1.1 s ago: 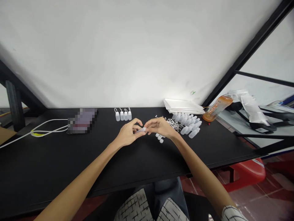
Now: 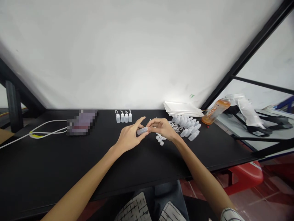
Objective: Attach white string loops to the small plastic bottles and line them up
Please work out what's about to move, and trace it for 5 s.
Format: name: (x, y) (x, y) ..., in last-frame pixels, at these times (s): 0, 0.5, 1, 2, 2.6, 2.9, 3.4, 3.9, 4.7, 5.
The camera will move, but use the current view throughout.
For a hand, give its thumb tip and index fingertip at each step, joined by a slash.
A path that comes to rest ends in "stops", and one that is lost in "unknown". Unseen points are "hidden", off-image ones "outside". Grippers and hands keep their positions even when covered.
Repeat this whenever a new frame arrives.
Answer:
left hand: (147, 132)/(146, 119) (144, 128)/(146, 124) (143, 129)/(148, 125) (143, 130)/(144, 129) (141, 129)/(147, 127) (142, 127)/(145, 121) (142, 128)/(146, 123) (141, 127)/(147, 123) (144, 129)/(148, 125) (142, 129)/(147, 126)
right hand: (147, 131)/(147, 128) (148, 128)/(146, 117) (148, 128)/(147, 126) (144, 128)/(143, 127) (144, 128)/(144, 126) (146, 127)/(145, 125) (147, 126)/(147, 125) (149, 126)/(149, 125) (147, 129)/(146, 127) (147, 130)/(147, 128)

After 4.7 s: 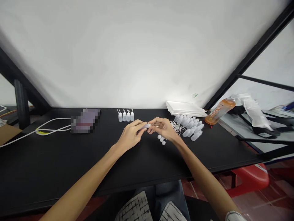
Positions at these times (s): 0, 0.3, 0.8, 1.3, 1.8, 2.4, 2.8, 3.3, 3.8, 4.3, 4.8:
small translucent plastic bottle: (145, 126) (146, 128) (145, 128) (142, 124) (140, 127) (137, 124) (136, 128) (142, 129) stops
white string loop: (152, 125) (152, 126) (152, 125) (147, 115) (144, 116) (141, 117) (142, 119) (144, 122) (143, 121) (140, 122) (140, 123)
small white bottle cap: hidden hidden hidden hidden hidden (148, 136) (147, 132) (146, 128) (144, 129) stops
left hand: (145, 128)/(150, 124) (144, 128)/(149, 125) (145, 129)/(149, 126) (144, 121)/(146, 121) (143, 124)/(141, 123) (142, 121)/(140, 127) (139, 120)/(141, 129) (145, 125)/(144, 133) (145, 124)/(145, 130) (143, 125)/(143, 131) (142, 123)/(143, 129)
right hand: (149, 128)/(148, 126) (148, 129)/(149, 127) (148, 127)/(149, 127) (156, 119)/(153, 115) (160, 135)/(160, 136) (149, 137)/(148, 138) (148, 133)/(145, 134) (145, 128)/(143, 127) (143, 130)/(141, 129) (145, 131)/(144, 130) (144, 130)/(144, 132)

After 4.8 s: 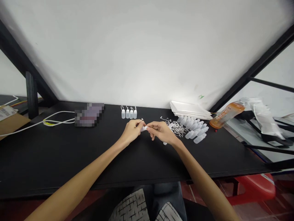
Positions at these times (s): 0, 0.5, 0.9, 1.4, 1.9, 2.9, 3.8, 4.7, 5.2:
white string loop: (142, 121) (143, 121) (143, 121) (143, 120) (144, 120) (143, 120) (146, 125) (150, 118) (149, 119)
small white bottle cap: (146, 128) (146, 127) (146, 127) hidden hidden (147, 130) (147, 134) (149, 124) (148, 124)
right hand: (146, 128)/(146, 130) (147, 127)/(148, 125) (146, 127)/(147, 130) (146, 126)/(146, 129) (146, 126)/(148, 133) (147, 126)/(149, 132) (148, 126)/(145, 125) (155, 121)/(154, 120) (154, 122)/(153, 121)

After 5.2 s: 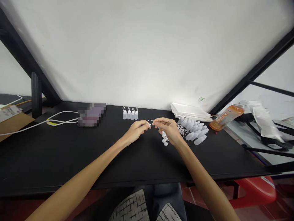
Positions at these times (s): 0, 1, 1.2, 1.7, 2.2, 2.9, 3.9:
small translucent plastic bottle: (146, 126) (146, 126) (145, 126) (144, 126) (147, 125) (148, 121) (139, 116)
white string loop: (150, 120) (150, 120) (149, 119) (148, 119) (151, 118) (151, 114) (140, 109)
small white bottle cap: (149, 125) (150, 124) (149, 124) (147, 124) (150, 123) (152, 117) (140, 112)
left hand: (151, 125)/(150, 129) (151, 123)/(151, 129) (150, 123)/(150, 129) (150, 123)/(149, 128) (151, 123)/(150, 128) (145, 124)/(141, 122) (140, 124)/(138, 126)
right hand: (155, 123)/(154, 122) (154, 122)/(153, 122) (153, 122)/(151, 123) (151, 122)/(149, 123) (152, 121)/(153, 124) (154, 115)/(153, 116) (142, 110)/(141, 111)

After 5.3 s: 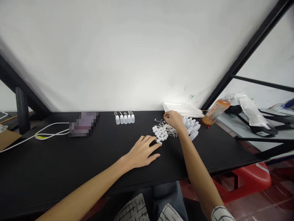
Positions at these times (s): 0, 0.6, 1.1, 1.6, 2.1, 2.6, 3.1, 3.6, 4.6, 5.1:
small translucent plastic bottle: hidden hidden (150, 120) (137, 128) (139, 131) stops
white string loop: (157, 120) (157, 120) (157, 120) (157, 120) (156, 121) (146, 123) (143, 128) stops
left hand: (159, 154)/(161, 146) (157, 150)/(158, 143) (145, 129)/(143, 121) (141, 128)/(140, 131) (142, 131)/(142, 133) (142, 131)/(144, 131) (142, 131)/(144, 131) (141, 133)/(144, 130) (141, 132)/(142, 120) (140, 132)/(142, 121)
right hand: (166, 117)/(164, 118) (174, 116)/(176, 117) (154, 115)/(154, 117) (157, 117)/(157, 118) (157, 120)/(156, 121) (147, 124)/(146, 124) (144, 130)/(143, 131) (144, 128)/(144, 130) stops

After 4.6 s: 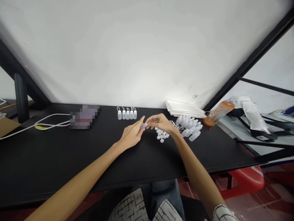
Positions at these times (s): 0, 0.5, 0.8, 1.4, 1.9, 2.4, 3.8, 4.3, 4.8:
left hand: (143, 129)/(145, 117) (142, 128)/(144, 117) (142, 124)/(146, 121) (140, 119)/(141, 126) (140, 118)/(142, 124) (140, 121)/(140, 129) (142, 125)/(146, 123) (142, 124)/(145, 120) (141, 125)/(144, 123)
right hand: (146, 125)/(145, 124) (146, 126)/(144, 125) (144, 127)/(142, 126) (142, 127)/(141, 128) (141, 128)/(141, 130) (142, 126)/(139, 126) (144, 124)/(144, 122) stops

